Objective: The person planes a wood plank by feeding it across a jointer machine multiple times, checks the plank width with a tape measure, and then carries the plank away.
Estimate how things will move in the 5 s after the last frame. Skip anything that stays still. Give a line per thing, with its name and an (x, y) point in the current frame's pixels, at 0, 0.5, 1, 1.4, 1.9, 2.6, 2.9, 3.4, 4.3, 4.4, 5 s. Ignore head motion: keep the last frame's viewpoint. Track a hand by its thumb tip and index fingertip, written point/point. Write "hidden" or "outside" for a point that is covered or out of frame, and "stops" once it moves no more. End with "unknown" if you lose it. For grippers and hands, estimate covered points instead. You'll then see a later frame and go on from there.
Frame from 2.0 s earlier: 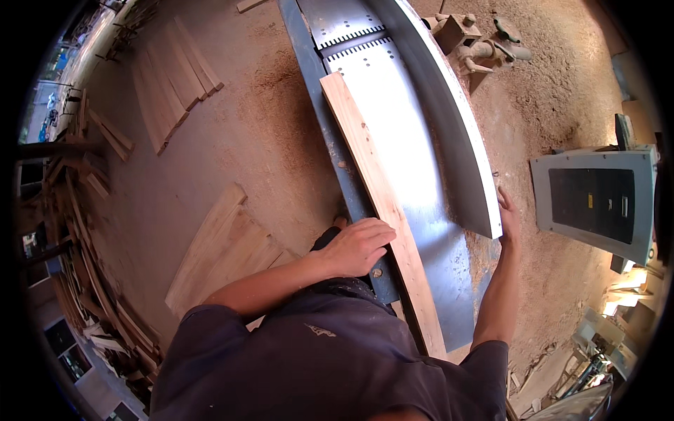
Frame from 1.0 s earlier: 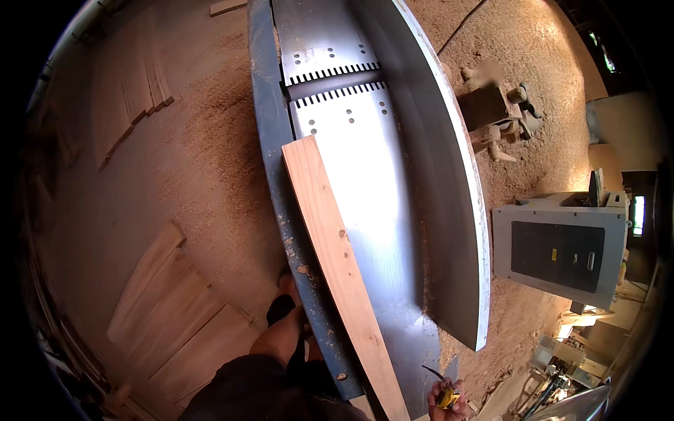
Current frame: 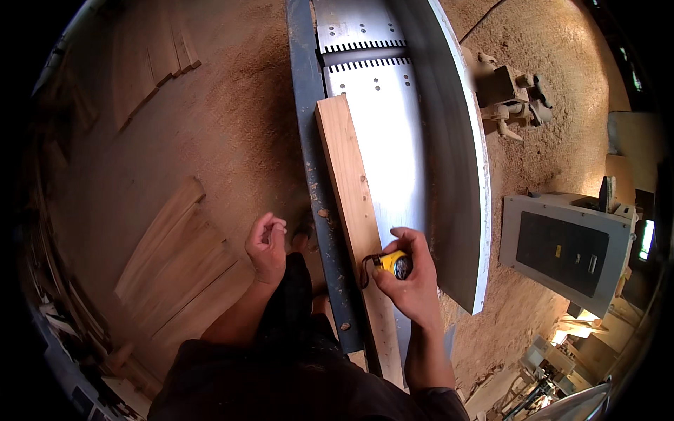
long notched wood plank: (364, 237) (364, 237) (364, 237) (364, 237) (357, 276) (321, 302) (348, 303) (390, 339) (414, 319) (416, 305) (419, 259)
yellow tape measure: (396, 265) (377, 140) (395, 114) (400, 116) (485, 278) (469, 261) stops
left hand: (284, 228)/(282, 215) (333, 153)/(329, 129) (330, 126)/(316, 114) (321, 136)/(312, 124) (374, 210)/(323, 167) (341, 224)/(319, 192) (362, 216)/(326, 177) (397, 248)/(381, 220) (434, 240)/(431, 217) (433, 209)/(430, 186) (433, 154)/(426, 128)
right hand: (378, 271)/(395, 235) (369, 153)/(372, 131) (388, 123)/(382, 116) (387, 128)/(390, 105) (480, 268)/(488, 263) (384, 401)/(397, 393) (395, 402)/(410, 388) (399, 400)/(418, 392) (408, 400)/(423, 389) (410, 392)/(426, 379) (417, 371)/(432, 359)

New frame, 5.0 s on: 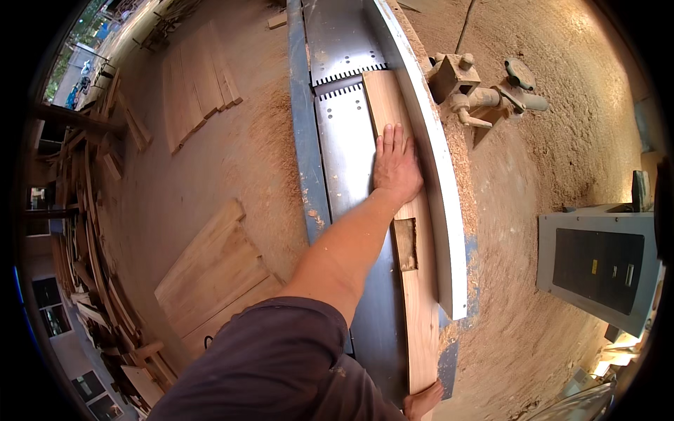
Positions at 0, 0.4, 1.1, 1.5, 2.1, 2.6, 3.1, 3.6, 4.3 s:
long notched wood plank: (420, 268) (420, 267) (422, 255) (424, 243) (420, 227) (417, 195) (409, 163) (401, 139) (392, 118)
left hand: (414, 159)/(406, 136) (409, 150)/(403, 129) (402, 131)/(396, 111) (397, 118)/(393, 99) (393, 100)/(389, 84) (385, 77)/(382, 64) (379, 57)/(377, 48) (374, 41)/(372, 34) (370, 35)/(366, 24)
right hand: (419, 392)/(436, 380) (416, 390)/(433, 378) (415, 379)/(435, 365) (401, 365)/(418, 346) (407, 344)/(413, 324) (401, 320)/(410, 298) (403, 292)/(410, 268) (398, 268)/(407, 241) (396, 233)/(403, 206)

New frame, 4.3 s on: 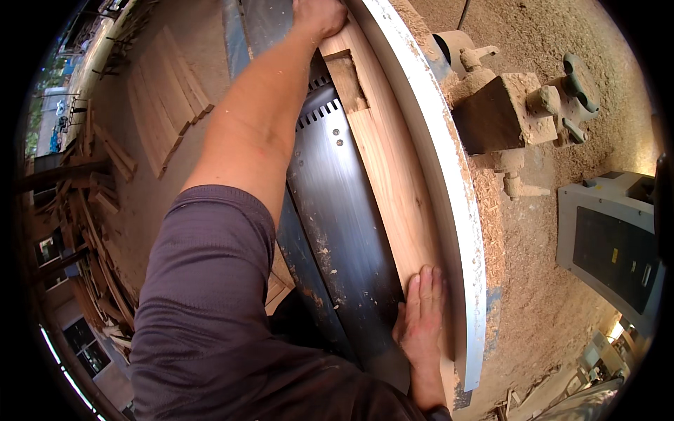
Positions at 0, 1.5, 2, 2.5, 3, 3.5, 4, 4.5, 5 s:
long notched wood plank: (395, 184) (414, 252) (409, 233) (405, 210) (399, 183) (385, 157) (382, 137) (404, 192) (408, 234)
left hand: (338, 10)/outside (394, 121)/(382, 94) (384, 96)/(374, 73) (374, 68)/(365, 51) (363, 48)/(355, 31) (353, 31)/(345, 17) (345, 14)/(339, 4) (392, 99)/(378, 72) (394, 118)/(385, 95)
right hand: (409, 303)/(415, 275) (422, 370)/(427, 356) (421, 362)/(426, 345) (417, 348)/(422, 329) (416, 333)/(419, 312) (414, 317)/(415, 292) (411, 300)/(410, 268) (415, 310)/(418, 285) (422, 394)/(437, 384)

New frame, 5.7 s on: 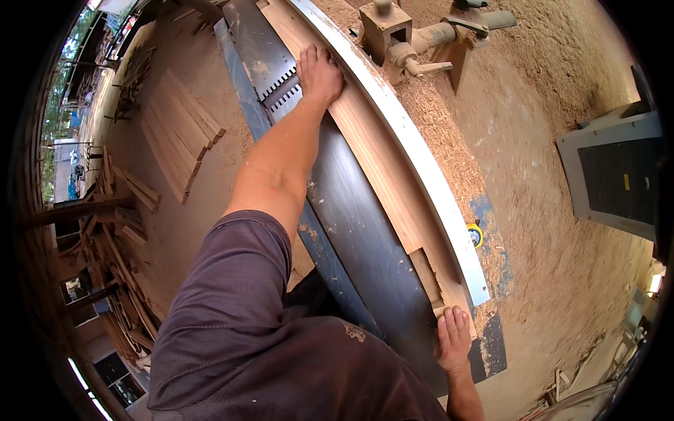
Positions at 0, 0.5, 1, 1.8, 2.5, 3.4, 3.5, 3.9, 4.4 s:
long notched wood plank: (361, 137) (347, 110) (334, 92) (316, 56) (308, 40) (323, 66) (323, 58) (303, 42) (290, 23)
left hand: (333, 60)/(327, 51) (319, 41)/(314, 34) (308, 27)/(304, 22) (289, 8)/(286, 3) (343, 70)/(332, 55) (312, 33)/(307, 26) (309, 29)/(302, 21) (293, 16)/(292, 11) (283, 5)/(283, 0)
right hand: (442, 333)/(441, 317) (432, 310)/(432, 292) (421, 286)/(421, 264) (393, 224)/(392, 200) (390, 210)/(384, 182) (343, 154)/(342, 119) (338, 146)/(338, 111) (312, 115)/(317, 83) (292, 86)/(300, 57)

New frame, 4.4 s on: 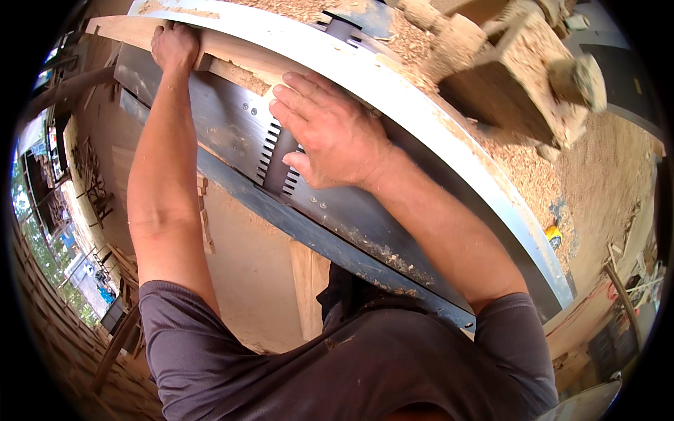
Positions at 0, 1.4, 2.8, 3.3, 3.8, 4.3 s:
long notched wood plank: (211, 45) (198, 7) (358, 144) (365, 175) (389, 233) (440, 232)
left hand: (180, 24)/(177, 17) (245, 249)/(239, 237) (288, 221)/(304, 194) (331, 249)/(343, 227) (381, 299)/(393, 277) (438, 326)/(459, 295)
right hand: (293, 155)/(276, 107) (231, 172)/(213, 116) (467, 336)/(452, 325) (485, 358)/(477, 340) (489, 377)/(491, 370) (528, 383)/(537, 374)

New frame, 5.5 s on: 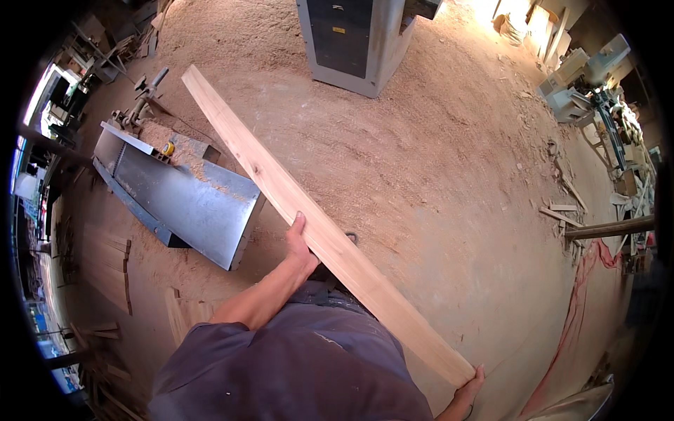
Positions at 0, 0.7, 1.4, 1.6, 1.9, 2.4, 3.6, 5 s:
long notched wood plank: (321, 234) (407, 223) (437, 153) (413, 150) (413, 150) (413, 150) hidden hidden
left hand: (301, 211)/(319, 212) (401, 179)/(404, 185) (442, 208)/(422, 206) (423, 291)/(404, 298) (452, 323)/(436, 328) (422, 365)/(414, 369) (392, 327)/(394, 330) (184, 334)/(187, 334)
right hand: (482, 365)/(470, 363) (538, 325)/(533, 331) (528, 187)/(524, 191) (527, 169)/(525, 168) (508, 193)/(505, 184) (482, 215)/(476, 211) (237, 281)/(232, 288) (116, 235)/(115, 234)

